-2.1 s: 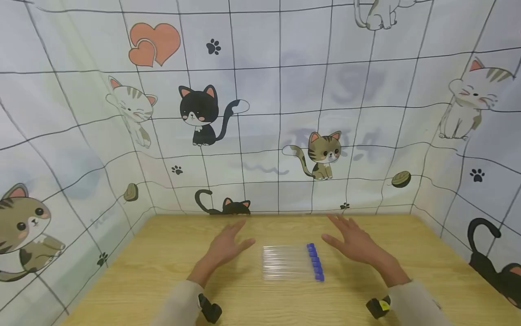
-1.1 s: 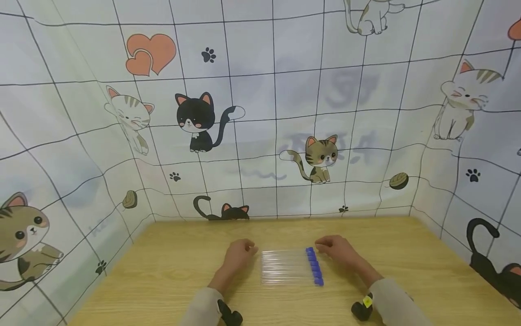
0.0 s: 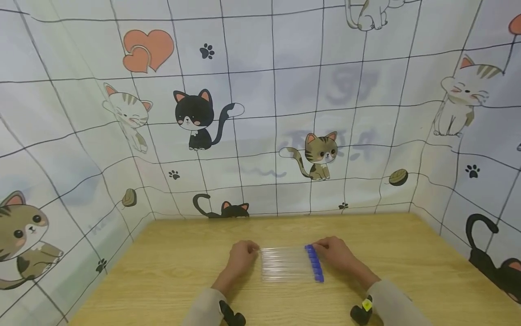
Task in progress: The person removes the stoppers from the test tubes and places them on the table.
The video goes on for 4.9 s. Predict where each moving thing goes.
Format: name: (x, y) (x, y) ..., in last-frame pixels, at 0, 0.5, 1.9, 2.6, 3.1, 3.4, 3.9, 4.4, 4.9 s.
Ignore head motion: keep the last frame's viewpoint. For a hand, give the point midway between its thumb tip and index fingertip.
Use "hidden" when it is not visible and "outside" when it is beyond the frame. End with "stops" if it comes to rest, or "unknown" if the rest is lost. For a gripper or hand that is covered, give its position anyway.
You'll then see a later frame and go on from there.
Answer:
clear test tube: (283, 249) (284, 248) (283, 241) (283, 236) (286, 235) stops
blue stopper: (309, 247) (309, 247) (309, 238) (310, 234) (312, 234) (312, 233) (312, 232) (314, 230) (314, 228)
left hand: (260, 251) (263, 251) (263, 244) (264, 237) (267, 236) stops
right hand: (316, 246) (316, 246) (316, 238) (316, 234) (315, 233) (316, 233) (316, 232) (318, 230) (319, 229)

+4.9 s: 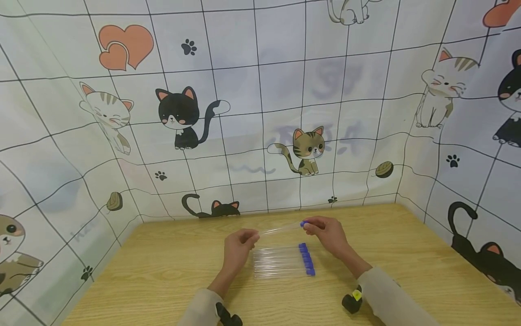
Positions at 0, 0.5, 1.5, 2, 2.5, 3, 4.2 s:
clear test tube: (279, 230) (279, 230) (278, 229) (279, 228) (259, 221) (268, 226) (270, 242)
blue stopper: (304, 224) (303, 224) (303, 224) (305, 223) (333, 214) (326, 218) (330, 237)
left hand: (261, 235) (260, 234) (259, 234) (260, 233) (242, 227) (249, 232) (252, 242)
right hand: (308, 224) (308, 224) (308, 225) (309, 224) (332, 214) (331, 218) (334, 236)

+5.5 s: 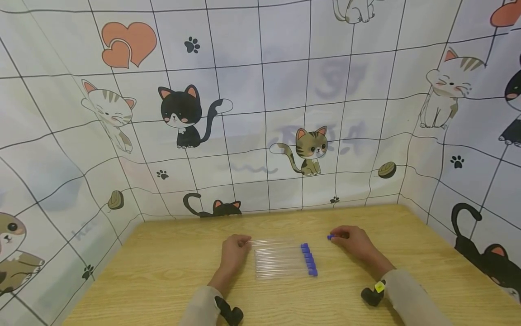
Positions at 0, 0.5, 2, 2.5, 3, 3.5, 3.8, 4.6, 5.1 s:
clear test tube: (278, 249) (278, 249) (278, 249) (278, 249) (278, 249) (279, 248) (279, 247) (280, 240) (280, 233)
blue stopper: (304, 245) (304, 245) (304, 245) (304, 245) (304, 245) (305, 245) (305, 244) (307, 237) (307, 232)
left hand: (253, 241) (253, 241) (252, 250) (255, 251) (256, 251) (257, 252) (257, 250) (259, 243) (259, 236)
right hand: (335, 237) (335, 236) (318, 240) (315, 245) (313, 246) (312, 246) (313, 246) (315, 237) (314, 232)

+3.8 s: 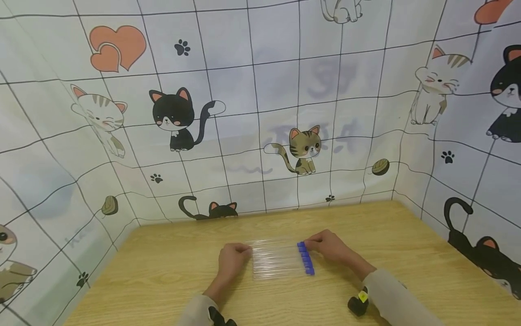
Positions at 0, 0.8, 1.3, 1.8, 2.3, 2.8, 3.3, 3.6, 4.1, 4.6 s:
clear test tube: (275, 247) (276, 240) (276, 233) (276, 232) (277, 233) stops
blue stopper: (301, 244) (303, 236) (303, 231) stops
left hand: (253, 251) (255, 243) (254, 237) (254, 235) (256, 236) stops
right hand: (309, 245) (311, 236) (310, 231) stops

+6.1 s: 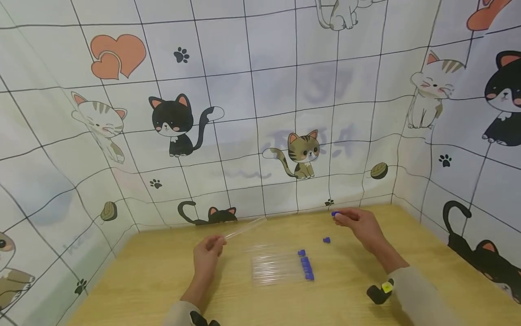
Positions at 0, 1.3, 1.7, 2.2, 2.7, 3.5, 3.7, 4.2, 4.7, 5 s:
clear test tube: (244, 229) (265, 247) (265, 248) stops
blue stopper: (335, 214) (327, 241) (327, 243) (327, 245) (327, 245) (327, 246) (327, 246) hidden hidden hidden
left hand: (230, 236) (246, 248) (245, 250) (245, 253) (246, 254) (247, 252) (247, 251) (247, 248) (249, 255) (250, 259)
right hand: (335, 214) (331, 240) (333, 243) (333, 245) (333, 245) (330, 237) (325, 237) (318, 240) (313, 248) (313, 250)

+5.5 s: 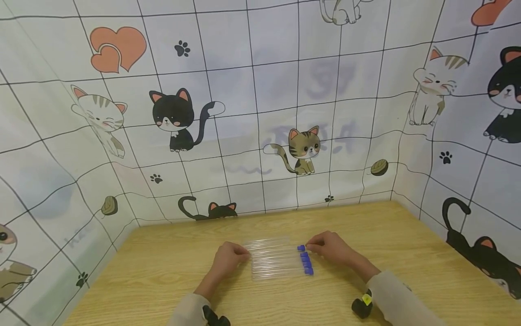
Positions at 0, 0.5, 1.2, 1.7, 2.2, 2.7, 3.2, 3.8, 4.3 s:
clear test tube: (275, 252) (275, 252) (274, 248) (275, 243) (276, 241) (277, 241) (277, 239) (277, 240) (282, 240)
blue stopper: (301, 248) (302, 248) (301, 245) (303, 239) (304, 236) (304, 237) (304, 234) (304, 236) (307, 233)
left hand: (252, 256) (253, 255) (252, 252) (253, 247) (254, 244) (254, 243) (254, 242) (256, 241) (260, 246)
right hand: (311, 248) (310, 248) (310, 246) (311, 241) (311, 238) (312, 240) (310, 235) (306, 237) (310, 234)

